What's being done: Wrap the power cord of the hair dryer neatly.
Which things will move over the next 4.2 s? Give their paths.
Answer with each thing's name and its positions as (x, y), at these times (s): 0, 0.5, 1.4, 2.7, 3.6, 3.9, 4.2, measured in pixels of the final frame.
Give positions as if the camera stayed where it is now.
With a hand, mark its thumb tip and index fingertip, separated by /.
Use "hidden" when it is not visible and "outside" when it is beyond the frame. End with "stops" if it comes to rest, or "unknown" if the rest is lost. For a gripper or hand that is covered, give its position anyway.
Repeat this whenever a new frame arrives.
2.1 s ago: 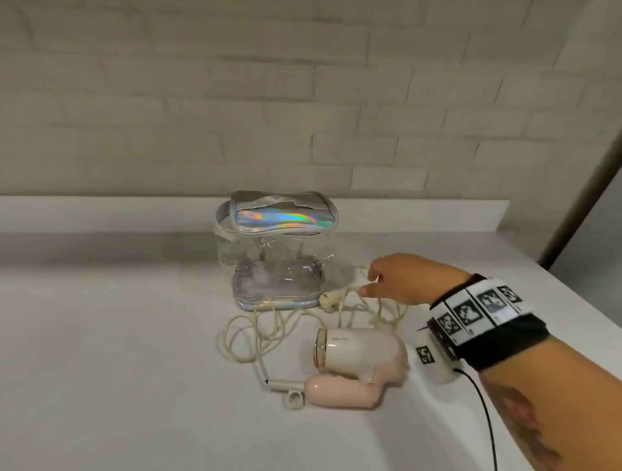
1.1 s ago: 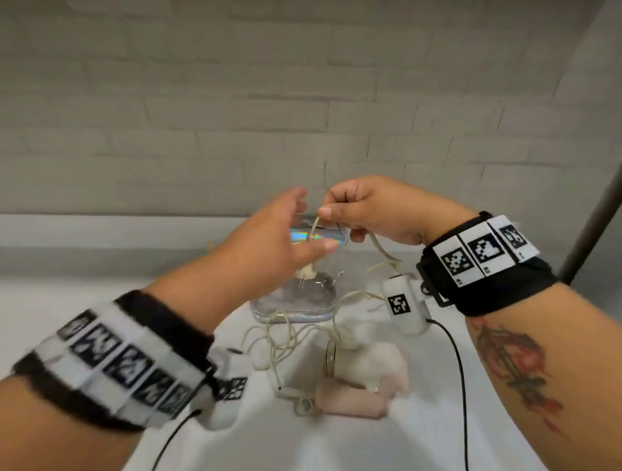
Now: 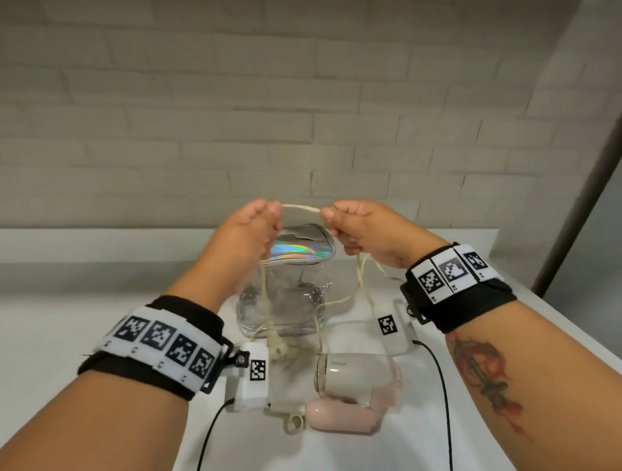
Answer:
cream power cord with plug: (311, 296) (305, 302) (282, 326) (292, 332) (297, 311) (276, 341) (293, 318)
left hand: (279, 204)/(279, 224) (281, 234)/(285, 225) (222, 227)/(230, 248) (296, 259)/(276, 200) (285, 277)/(260, 218) (318, 266)/(321, 198) (304, 241)/(293, 260)
right hand: (323, 213)/(335, 232) (333, 227)/(349, 245) (329, 233)/(344, 251) (302, 244)/(317, 257) (323, 245)/(339, 260) (308, 253)/(306, 250) (305, 241)/(317, 255)

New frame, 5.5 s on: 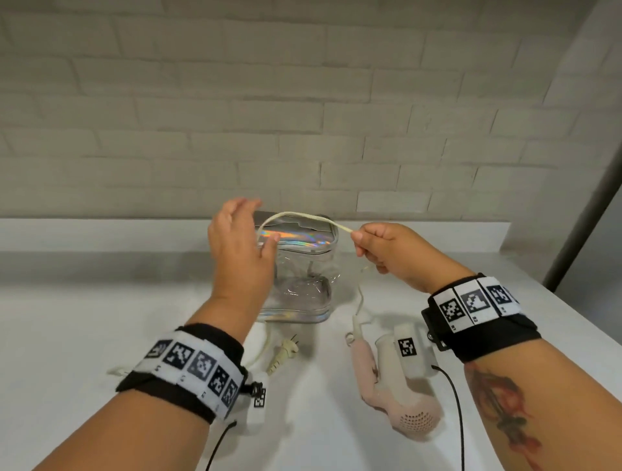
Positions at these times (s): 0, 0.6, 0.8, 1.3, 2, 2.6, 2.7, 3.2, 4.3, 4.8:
pink and white hair dryer: (394, 387) (389, 408) (347, 400) (333, 376) (324, 388) (336, 393) (335, 384) (328, 402) (326, 407) (306, 449)
cream power cord with plug: (301, 218) (282, 210) (311, 220) (347, 281) (332, 268) (314, 279) (308, 273) (327, 254) (301, 298) (319, 282)
left hand: (273, 234)/(265, 209) (337, 286)/(333, 308) (322, 281)/(314, 305) (344, 263)/(352, 282) (328, 277)/(356, 274) (330, 298)/(331, 225) (321, 291)/(315, 218) (326, 245)/(363, 287) (307, 259)/(332, 276) (340, 315)/(377, 304)
right hand: (354, 233)/(362, 255) (415, 160)/(407, 179) (433, 178)/(419, 184) (360, 314)/(346, 308) (340, 278)/(334, 287) (325, 304)/(333, 325) (319, 310)/(334, 331) (321, 263)/(318, 260) (320, 296)/(324, 302) (335, 239)/(351, 245)

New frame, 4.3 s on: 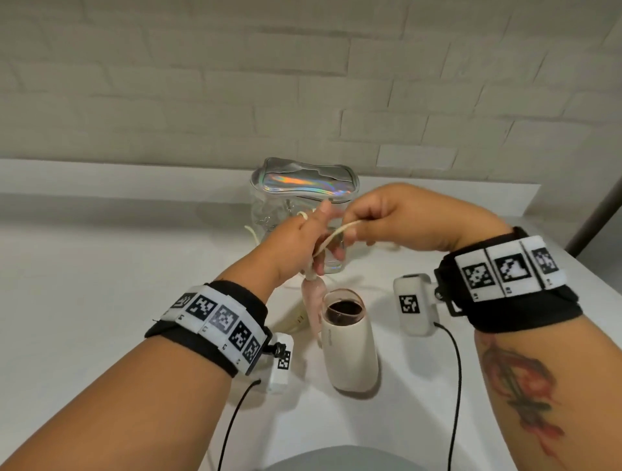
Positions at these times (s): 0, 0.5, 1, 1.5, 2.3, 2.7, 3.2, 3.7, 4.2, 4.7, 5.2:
pink and white hair dryer: (345, 340) (326, 373) (347, 312) (330, 342) (325, 347) (328, 360) (331, 369) (323, 333) (325, 365) (322, 358) (323, 319)
cream power cord with plug: (323, 240) (342, 223) (298, 213) (308, 219) (297, 219) (323, 239) (328, 227) (292, 210) (321, 229) (305, 228) (281, 210)
left hand: (330, 200)/(354, 221) (364, 254)/(403, 245) (312, 244)/(322, 159) (358, 237)/(344, 198) (327, 204)/(320, 181) (344, 194)/(367, 239) (367, 214)/(389, 221) (321, 190)/(299, 176) (356, 242)/(360, 260) (331, 214)/(361, 210) (303, 190)/(306, 176)
right hand: (343, 237)/(346, 244) (360, 182)/(376, 189) (337, 246)/(337, 268) (339, 237)/(326, 240) (329, 269)/(312, 271) (343, 218)/(341, 225) (335, 224)/(339, 236) (333, 272)/(318, 271) (332, 200)/(340, 201) (321, 239)/(317, 254) (331, 254)/(336, 261)

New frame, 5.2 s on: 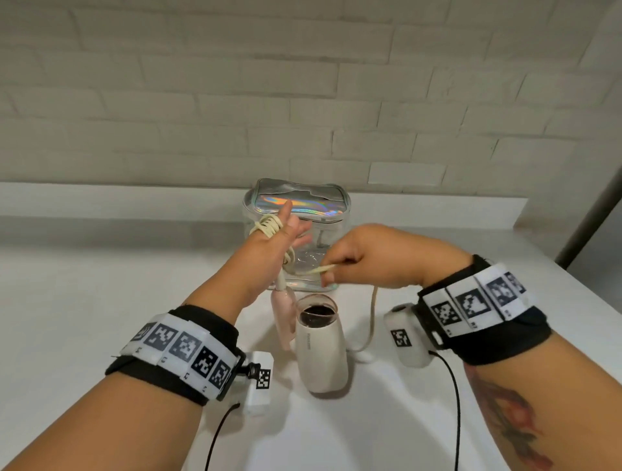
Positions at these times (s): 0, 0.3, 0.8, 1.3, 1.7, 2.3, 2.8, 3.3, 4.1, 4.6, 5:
pink and white hair dryer: (317, 343) (325, 359) (312, 384) (313, 372) (309, 403) (314, 371) (322, 376) (322, 374) (327, 358) (324, 358) (325, 371)
cream power cord with plug: (273, 233) (297, 251) (301, 246) (300, 246) (329, 259) (328, 251) (330, 258) (330, 257) (312, 242) (311, 250) (321, 260)
left hand: (295, 214)/(297, 199) (333, 238)/(345, 246) (326, 251)/(352, 225) (318, 224)/(338, 244) (350, 295)/(350, 306) (329, 226)/(334, 237) (334, 232)/(330, 248) (330, 230)/(327, 231) (306, 214)/(307, 219) (308, 224)/(310, 232) (320, 233)/(321, 233)
right hand: (323, 277)/(328, 284) (324, 215)/(327, 215) (320, 264)/(312, 273) (335, 260)/(320, 262) (322, 232)/(301, 236) (336, 223)/(325, 234) (341, 230)/(334, 241) (330, 247)/(316, 247) (311, 269)/(300, 223) (317, 190)/(306, 206) (337, 240)/(332, 242)

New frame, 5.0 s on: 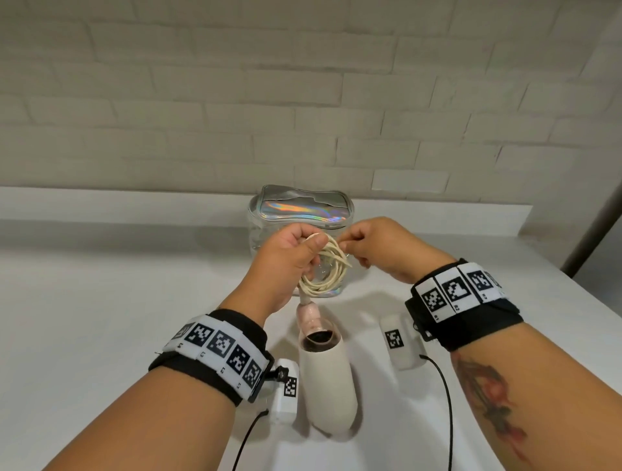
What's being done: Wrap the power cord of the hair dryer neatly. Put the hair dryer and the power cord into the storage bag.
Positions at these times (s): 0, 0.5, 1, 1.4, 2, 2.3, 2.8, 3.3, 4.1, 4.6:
pink and white hair dryer: (327, 376) (330, 372) (332, 377) (334, 370) (319, 371) (325, 387) (329, 369) (323, 375) (284, 351) (308, 287)
cream power cord with plug: (324, 265) (328, 266) (324, 262) (314, 255) (309, 247) (319, 249) (323, 247) (318, 238) (248, 213) (250, 125)
clear storage bag with holographic lid: (300, 240) (300, 240) (300, 240) (300, 240) (300, 240) (300, 240) (300, 240) (300, 240) (302, 243) (320, 245)
left hand: (324, 239)/(324, 239) (338, 252)/(330, 223) (324, 236)/(311, 222) (303, 233)/(297, 224) (316, 221)/(312, 229) (326, 250)/(326, 237) (328, 226)/(326, 218) (338, 264)/(324, 238) (264, 229)/(257, 219) (275, 154)/(259, 135)
right hand: (339, 246)/(335, 248) (341, 258)/(334, 259) (335, 252)/(324, 240) (304, 260)/(302, 233) (317, 211)/(317, 194) (357, 216)/(350, 222) (338, 229)/(311, 244) (325, 254)/(310, 253) (323, 229)/(326, 225) (338, 172)/(336, 178)

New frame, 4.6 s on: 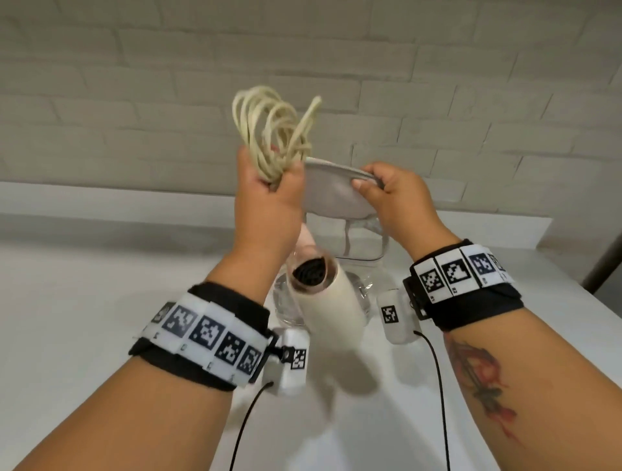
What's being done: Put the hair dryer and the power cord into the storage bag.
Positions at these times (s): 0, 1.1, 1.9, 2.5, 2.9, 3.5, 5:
pink and white hair dryer: (326, 296) (331, 282) (323, 285) (317, 297) (318, 300) (329, 307) (329, 307)
cream power cord with plug: (273, 133) (367, 253) (368, 284) (378, 304) (381, 303) (367, 292) (367, 292)
clear storage bag with holographic lid: (335, 253) (338, 270) (335, 274) (341, 287) (341, 286) (340, 290) (314, 284)
left hand: (297, 161)/(281, 143) (341, 260)/(335, 225) (331, 242)/(308, 212) (339, 244)/(328, 215) (329, 240)/(322, 219) (364, 251)/(347, 234) (272, 208)/(289, 222)
right hand: (356, 180)/(354, 186) (355, 187)/(351, 176) (402, 209)/(391, 217) (381, 233)/(368, 231) (390, 236)/(383, 237) (404, 236)/(398, 240) (323, 224)/(318, 203)

